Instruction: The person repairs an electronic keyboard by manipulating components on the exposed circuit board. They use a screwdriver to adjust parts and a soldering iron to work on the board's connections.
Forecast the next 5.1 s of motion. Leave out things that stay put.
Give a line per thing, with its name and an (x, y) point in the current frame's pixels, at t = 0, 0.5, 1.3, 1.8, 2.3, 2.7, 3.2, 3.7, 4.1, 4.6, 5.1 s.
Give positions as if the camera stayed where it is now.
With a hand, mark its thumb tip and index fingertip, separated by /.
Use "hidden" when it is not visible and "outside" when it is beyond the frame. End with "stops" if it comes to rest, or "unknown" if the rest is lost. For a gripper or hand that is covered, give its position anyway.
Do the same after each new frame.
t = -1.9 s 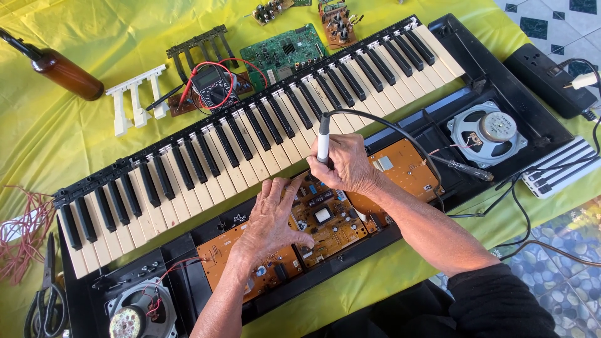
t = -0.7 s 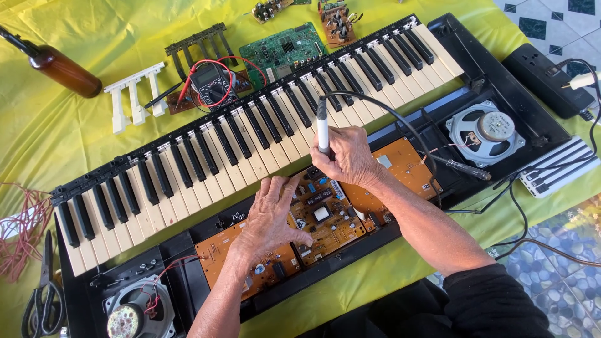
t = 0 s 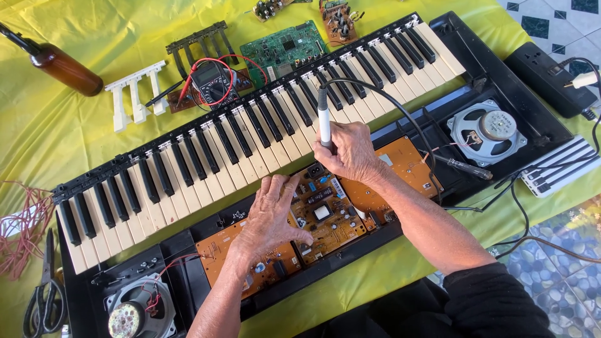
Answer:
white-handled soldering iron: (324, 123) (326, 121) (333, 122) (336, 118) (332, 122) (322, 126) (319, 132) (322, 142) (306, 147) (299, 147) (312, 150)
left hand: (315, 249)/(297, 179) (315, 250)/(297, 180) (316, 251)/(297, 178) (315, 250)/(296, 180) (315, 250)/(296, 179) (314, 249)/(294, 180) (313, 249)/(293, 179) (314, 250)/(291, 182) (312, 247)/(285, 184) (313, 247)/(287, 187) (312, 245)/(280, 192)
right hand: (315, 141)/(329, 146) (315, 137)/(329, 145) (319, 136)/(326, 141) (318, 133)/(326, 138) (317, 134)/(325, 138) (311, 138)/(320, 141) (307, 140)/(319, 145) (295, 138)/(313, 147) (288, 150)/(303, 156) (275, 152)/(294, 158) (286, 153)/(302, 161)

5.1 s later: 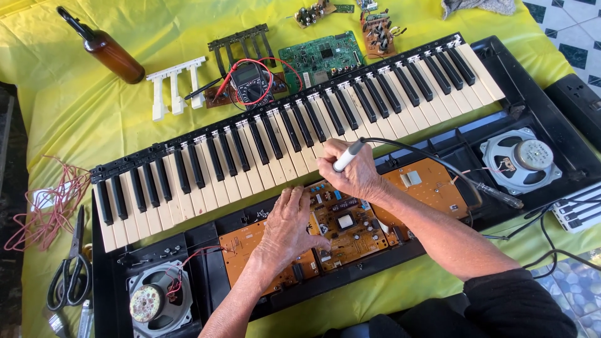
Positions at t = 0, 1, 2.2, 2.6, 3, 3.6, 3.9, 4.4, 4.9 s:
white-handled soldering iron: (345, 160) (340, 160) (356, 164) (349, 159) (350, 160) (343, 165) (330, 161) (348, 159) (335, 167)
left hand: (332, 252)/(306, 196) (334, 250)/(305, 196) (333, 252)/(308, 196) (336, 247)/(307, 188) (335, 246)/(307, 189) (336, 246)/(306, 189) (336, 250)/(309, 193) (327, 250)/(300, 199) (319, 242)/(302, 206)
right hand: (319, 159)/(334, 168) (316, 159)/(334, 168) (323, 161)/(341, 171) (318, 160)/(335, 168) (317, 161)/(335, 170) (315, 162)/(330, 169) (307, 163)/(324, 169) (315, 157)/(329, 166) (307, 164)/(323, 172)

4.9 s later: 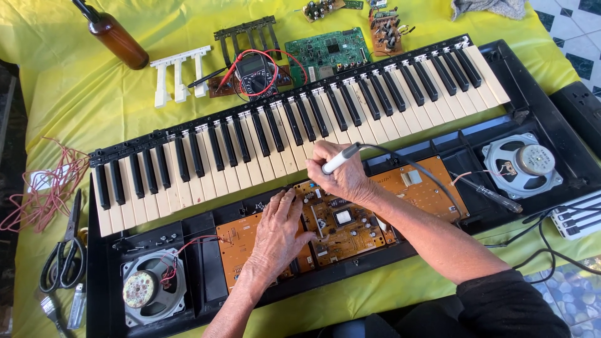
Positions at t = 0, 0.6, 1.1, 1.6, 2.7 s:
white-handled soldering iron: (335, 162) (331, 167) (326, 173) (326, 171) (339, 174)
right hand: (307, 158)/(323, 167) (302, 162)/(320, 172) (296, 168)/(312, 176) (295, 169)/(309, 177) (306, 169)/(322, 179)

